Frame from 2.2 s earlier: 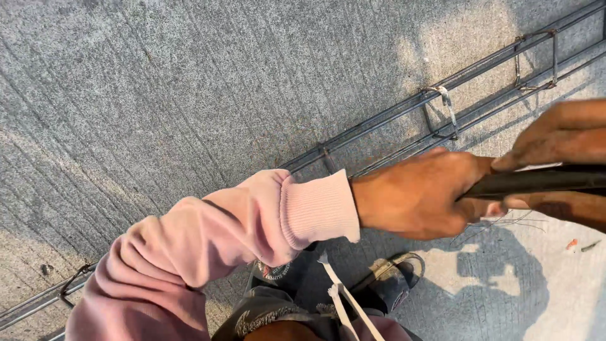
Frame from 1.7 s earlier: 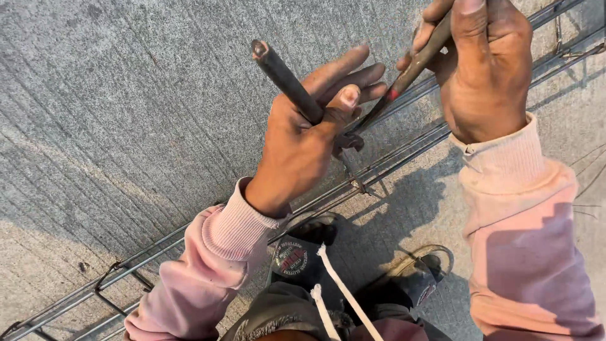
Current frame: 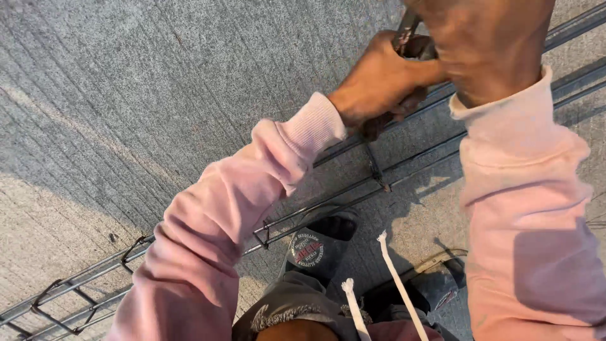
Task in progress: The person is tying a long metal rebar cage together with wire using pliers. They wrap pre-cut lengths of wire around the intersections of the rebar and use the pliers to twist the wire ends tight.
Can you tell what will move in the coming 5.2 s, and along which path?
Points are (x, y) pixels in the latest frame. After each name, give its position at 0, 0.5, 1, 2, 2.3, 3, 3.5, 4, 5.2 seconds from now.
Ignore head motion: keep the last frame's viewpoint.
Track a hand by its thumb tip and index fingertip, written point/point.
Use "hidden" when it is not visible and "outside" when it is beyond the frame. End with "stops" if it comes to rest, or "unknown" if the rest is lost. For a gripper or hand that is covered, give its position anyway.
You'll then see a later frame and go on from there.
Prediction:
metal pliers with black and red handles: (402, 62) (417, 211) (449, 90) (448, 83) (517, 68) (528, 85) (493, 94) outside hidden
left hand: (450, 70)/(427, 75) (433, 229)/(459, 192) (486, 101)/(448, 108) (448, 95)/(439, 78) (423, 109)/(407, 106) (433, 118)/(447, 98) (436, 100)/(444, 63) outside outside
right hand: outside (485, 237)/(484, 239) outside/(536, 24) outside/(493, 4) outside outside outside/(482, 2) outside outside

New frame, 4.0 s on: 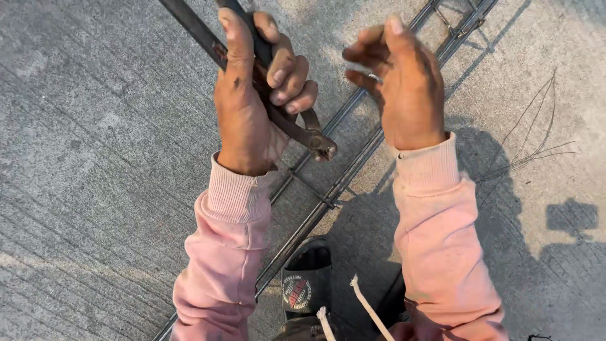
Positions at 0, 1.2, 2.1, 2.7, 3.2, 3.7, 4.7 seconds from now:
metal pliers with black and red handles: (260, 81) hidden (537, 255) (546, 233) stops
small bunch of thin tie wires: (533, 144) (533, 144) (533, 144) (533, 144) (542, 156) (585, 155) outside
left hand: (234, 33)/(280, 51) outside (531, 301)/(547, 299) (475, 214)/(471, 197) (533, 179)/(532, 163) outside outside
right hand: (397, 28)/(354, 43) outside (531, 248)/(528, 238) (523, 223)/(520, 217) (502, 154)/(488, 154) outside outside

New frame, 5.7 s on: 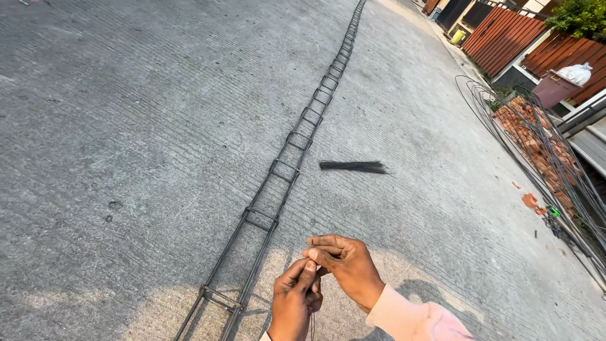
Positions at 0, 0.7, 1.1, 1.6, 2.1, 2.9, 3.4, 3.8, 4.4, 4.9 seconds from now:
small bunch of thin tie wires: (312, 308) (310, 327) (310, 327) (310, 327) (310, 327) hidden hidden hidden hidden hidden
single length of thin tie wire: hidden (231, 326) (147, 294) outside outside outside outside outside outside outside
left hand: (311, 263)/(324, 263) (209, 294)/(219, 287) (126, 262)/(139, 252) (173, 317)/(181, 305) outside outside outside outside outside outside
right hand: (314, 252)/(308, 244) outside outside outside outside outside outside outside outside outside

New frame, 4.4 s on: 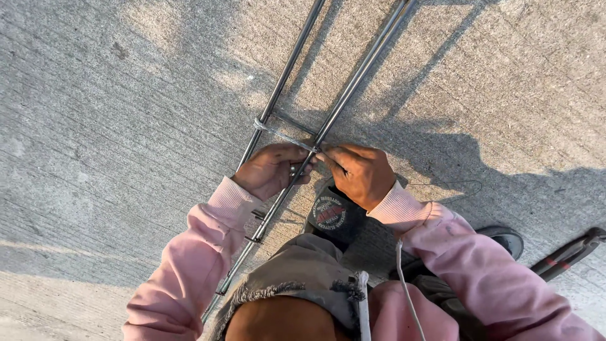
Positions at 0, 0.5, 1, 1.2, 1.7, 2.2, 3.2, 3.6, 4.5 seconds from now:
single length of thin tie wire: (316, 153) (318, 151) (319, 149) (319, 152) (321, 153) (322, 152) (325, 147) stops
left hand: (302, 149)/(315, 154) (300, 149)/(291, 137) (300, 152)/(277, 151) (310, 161)/(288, 161) (308, 164)/(298, 153) (312, 158)/(306, 151) (322, 164)/(308, 155) (315, 162)/(319, 157) (324, 163)/(320, 165)
right hand: (323, 160)/(327, 152) (325, 158)/(327, 150) (328, 161)/(328, 152) (326, 160)/(329, 151) (323, 165)/(328, 150) (336, 164)/(332, 156) (337, 148)/(331, 143) (342, 147)/(335, 141) (338, 151)/(332, 145)

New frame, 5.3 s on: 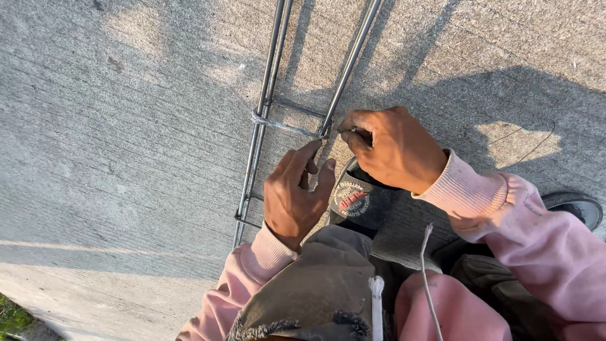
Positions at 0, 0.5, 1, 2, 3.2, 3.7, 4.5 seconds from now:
single length of thin tie wire: (333, 134) (332, 135) (332, 146) (326, 138) (331, 144) (340, 143) (332, 181)
left hand: (329, 164)/(317, 143) (313, 151)/(307, 144) (338, 175)/(338, 173) (308, 135)/(321, 132) (320, 153)/(309, 131) (330, 137)/(324, 127) (324, 149)/(325, 135)
right hand: (348, 136)/(345, 134) (361, 138)/(348, 134) (337, 137)/(332, 130) (345, 154)/(337, 140) (340, 162)/(344, 146) (353, 158)/(348, 152) (352, 234)/(355, 205)

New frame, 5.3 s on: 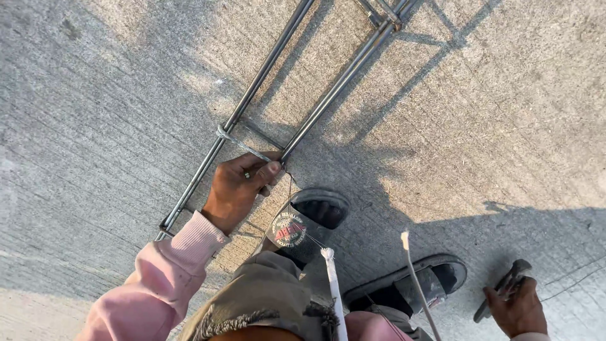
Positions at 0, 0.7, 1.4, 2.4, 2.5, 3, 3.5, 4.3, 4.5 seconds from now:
metal pliers with black and red handles: (503, 290) (414, 245) (327, 215) (326, 204) (333, 216) (328, 163) (328, 204) (313, 224) (313, 222)
single length of thin tie wire: (305, 232) (328, 242) (320, 231) (288, 177) (292, 171) (284, 165) (365, 194) (280, 168) (279, 169)
left hand: (277, 166)/(279, 163) (278, 165)/(280, 165) (277, 164)/(278, 172) (270, 165)/(270, 176) (271, 165)/(270, 174) (268, 157)/(274, 171) (262, 153)/(265, 168) stops
right hand: (485, 288)/(516, 286) (402, 239)/(396, 228) (343, 220)/(337, 203) (342, 208)/(357, 197) (340, 225)/(356, 218) (350, 181)/(374, 157) (358, 236)/(339, 207) (328, 246)/(329, 227) (330, 237)/(328, 228)

